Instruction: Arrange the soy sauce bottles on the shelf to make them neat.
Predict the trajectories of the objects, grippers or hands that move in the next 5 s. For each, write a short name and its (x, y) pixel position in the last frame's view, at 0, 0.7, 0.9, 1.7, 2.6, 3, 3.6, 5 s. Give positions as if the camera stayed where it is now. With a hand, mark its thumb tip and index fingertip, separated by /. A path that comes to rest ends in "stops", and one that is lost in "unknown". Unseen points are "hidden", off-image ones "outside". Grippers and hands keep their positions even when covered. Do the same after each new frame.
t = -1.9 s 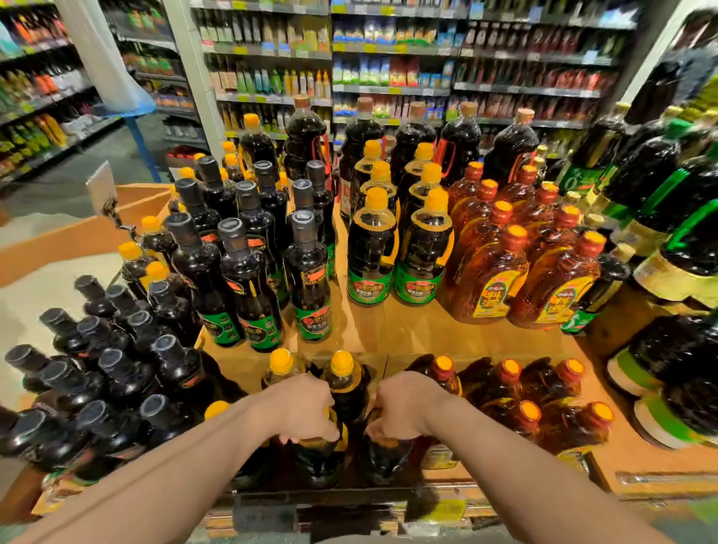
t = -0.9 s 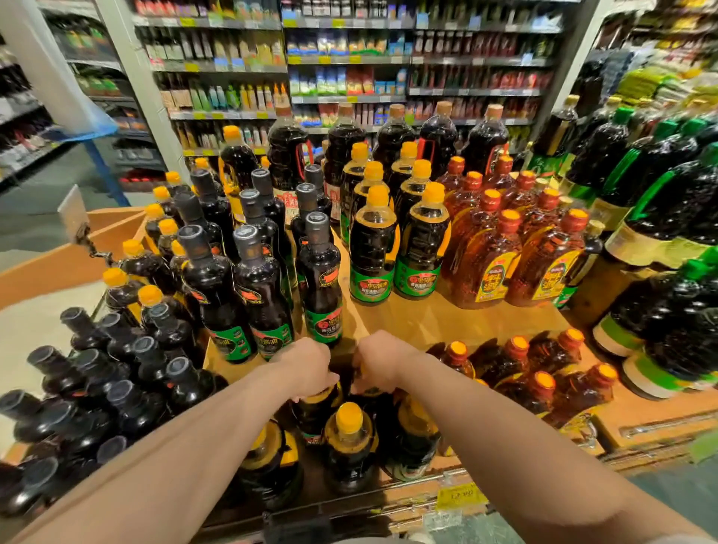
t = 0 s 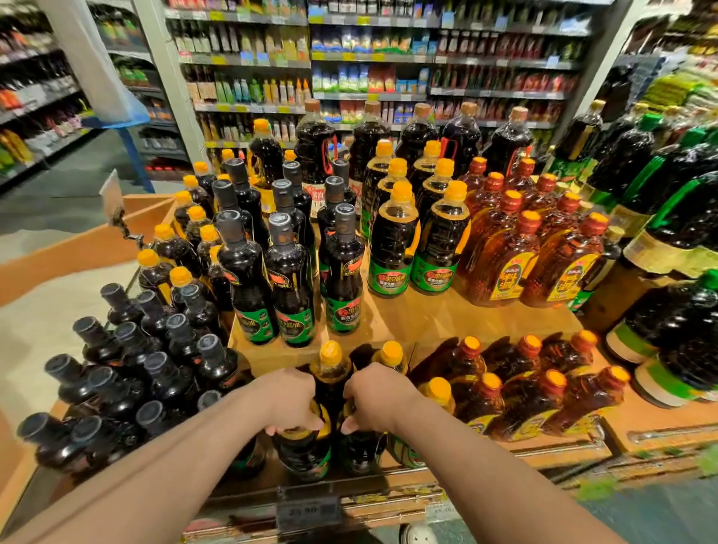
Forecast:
yellow-capped soy sauce bottle: (303, 445) (314, 428) stops
yellow-capped soy sauce bottle: (362, 443) (382, 423) stops
yellow-capped soy sauce bottle: (426, 413) (438, 422) (443, 413) hidden hidden hidden hidden hidden
red-capped amber cooking wine bottle: (477, 409) (477, 409) (477, 409) (480, 429) (462, 433) stops
red-capped amber cooking wine bottle: (530, 406) (530, 406) (530, 406) (555, 418) (555, 424) (554, 421) (546, 411) (546, 411)
red-capped amber cooking wine bottle: (587, 400) (587, 400) (587, 400) (587, 400) (585, 416) (595, 421) (596, 402) (596, 402)
red-capped amber cooking wine bottle: (454, 365) (454, 365) (454, 365) (454, 365) (454, 365) (454, 365) (454, 365) (478, 369)
red-capped amber cooking wine bottle: (513, 359) (513, 359) (513, 359) (513, 359) (513, 359) (513, 359) (528, 371) (534, 366)
red-capped amber cooking wine bottle: (567, 353) (567, 353) (567, 353) (567, 353) (567, 353) (567, 353) (587, 366) hidden
left hand: (322, 420)/(302, 400) (418, 397)/(389, 365) (441, 369)/(435, 350) (492, 404)/(494, 390) (578, 416)/(564, 383) (558, 403)/(552, 388) (544, 354)/(527, 334) (479, 366)/(466, 348)
right hand: (344, 425)/(352, 392) (423, 411)/(439, 380) (461, 354)/(464, 350) (549, 411)/(523, 385) (608, 401)/(599, 382) (616, 405)/(610, 394) (580, 346)/(574, 334) (531, 369)/(512, 349)

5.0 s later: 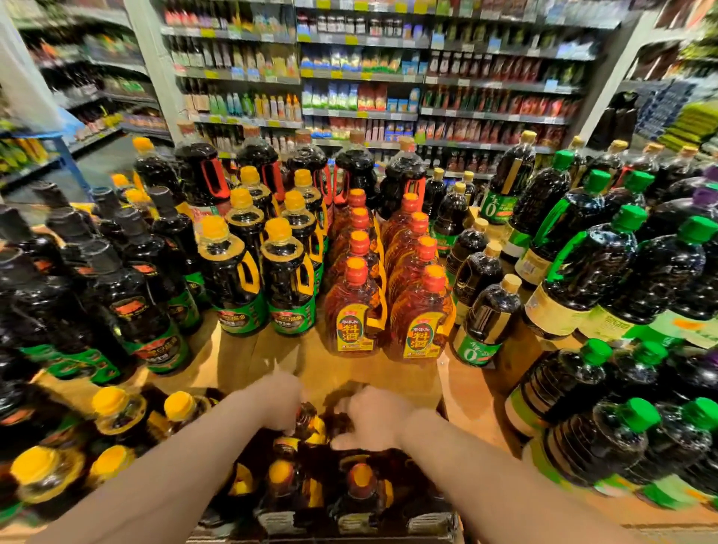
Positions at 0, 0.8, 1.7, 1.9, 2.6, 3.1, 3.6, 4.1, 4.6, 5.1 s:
red-capped amber cooking wine bottle: (353, 437) (351, 446) (368, 433) (368, 433) (368, 433) hidden hidden hidden hidden hidden
red-capped amber cooking wine bottle: (355, 308) (355, 308) (356, 321) (353, 333) (349, 352) stops
red-capped amber cooking wine bottle: (423, 316) (423, 316) (421, 326) (419, 337) (421, 353) stops
red-capped amber cooking wine bottle: (358, 257) (358, 257) (358, 257) (358, 257) (358, 257) (358, 282) stops
red-capped amber cooking wine bottle: (417, 266) (417, 266) (417, 266) (417, 266) (417, 266) (420, 284) (421, 290) (419, 297) (420, 293) (422, 286)
red-capped amber cooking wine bottle: (358, 227) (358, 227) (358, 227) (358, 227) (358, 227) (358, 227) (358, 227) (358, 227) (358, 227) (359, 253)
red-capped amber cooking wine bottle: (412, 234) (412, 234) (412, 234) (412, 234) (412, 234) (412, 234) (412, 234) (412, 234) (412, 234) (414, 255)
left hand: (291, 430)/(293, 405) (319, 432)/(295, 410) (388, 289)/(377, 277) (388, 301)/(378, 287) (393, 324)/(382, 298) (379, 251)/(366, 237) (376, 254)/(365, 255) (374, 268)/(363, 267) (374, 272)/(358, 270) (384, 214)/(365, 191)
right hand: (338, 444)/(342, 412) (325, 408)/(329, 386) (397, 300)/(416, 285) (395, 310)/(415, 295) (395, 322)/(404, 299) (404, 261)/(418, 250) (399, 268)/(408, 257) (400, 281)/(408, 270) (399, 278)/(411, 272) (406, 211)/(418, 198)

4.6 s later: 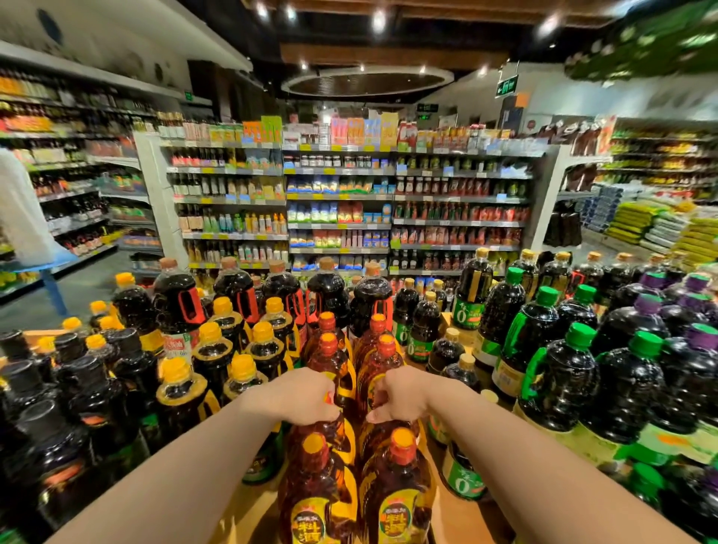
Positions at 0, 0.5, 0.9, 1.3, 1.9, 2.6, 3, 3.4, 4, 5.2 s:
red-capped amber cooking wine bottle: (331, 357) (329, 377) (328, 384) (328, 387) (325, 393) (325, 385) (325, 385) (325, 385) (325, 385) hidden
red-capped amber cooking wine bottle: (381, 358) (384, 376) (381, 384) (383, 387) (383, 387) (381, 378) (381, 378) (381, 378) (381, 378) hidden
red-capped amber cooking wine bottle: (328, 329) (328, 329) (328, 329) (328, 329) (328, 329) (326, 348) (327, 358) (327, 359) (325, 366) hidden
red-capped amber cooking wine bottle: (375, 331) (375, 331) (375, 331) (375, 331) (375, 331) (376, 350) (377, 359) (377, 360) (375, 362) hidden
yellow-capped green-label soy sauce jug: (188, 398) (188, 398) (188, 398) (188, 398) (188, 398) (188, 398) (188, 398) (188, 398) (188, 398) (178, 432)
yellow-capped green-label soy sauce jug: (251, 393) (251, 393) (251, 393) (251, 393) (251, 393) (251, 393) (251, 393) (251, 393) (251, 393) (226, 435)
left hand: (339, 407)/(323, 404) (348, 341)/(330, 318) (346, 360)/(335, 340) (349, 365)/(336, 347) (344, 383)/(334, 361) (342, 322)/(326, 311) (344, 342)/(338, 326) (342, 355)/(331, 337) (344, 360)/(330, 345) (204, 395)/(198, 384)
right hand: (365, 413)/(378, 401) (369, 339)/(381, 323) (362, 361)/(378, 350) (361, 366)/(375, 352) (360, 383)/(370, 367) (367, 315)/(380, 304) (359, 338)/(367, 328) (359, 350)/(364, 339) (361, 354)/(366, 342) (200, 405)/(228, 391)

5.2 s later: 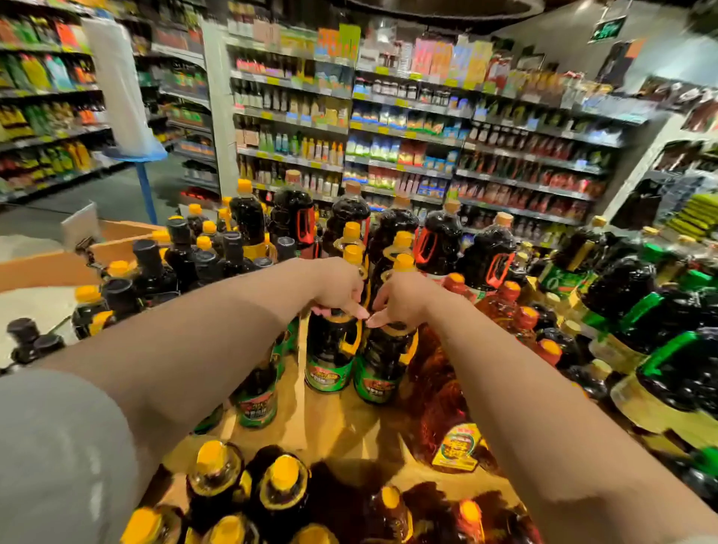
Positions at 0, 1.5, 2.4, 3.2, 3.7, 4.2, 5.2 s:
yellow-capped green-label soy sauce jug: (333, 342) (326, 380) stops
yellow-capped green-label soy sauce jug: (385, 353) (392, 401) stops
yellow-capped green-label soy sauce jug: (352, 264) (351, 300) (343, 314) stops
yellow-capped green-label soy sauce jug: (402, 269) (395, 307) (393, 325) stops
yellow-capped green-label soy sauce jug: (350, 239) (350, 239) (350, 239) (350, 239) (350, 273) (350, 276) (353, 285)
yellow-capped green-label soy sauce jug: (399, 248) (399, 248) (399, 248) (399, 248) (391, 281) (391, 285) (400, 291)
left hand: (366, 314)/(349, 302) (377, 284)/(367, 261) (370, 309)/(362, 288) (383, 253)/(364, 238) (376, 245)/(352, 238) (374, 256)/(357, 246) (374, 273)/(354, 260)
right hand: (366, 323)/(381, 314) (382, 270)/(399, 262) (373, 302)/(388, 302) (391, 237)/(399, 240) (380, 248)/(394, 234) (380, 260)/(393, 252) (382, 276)/(397, 256)

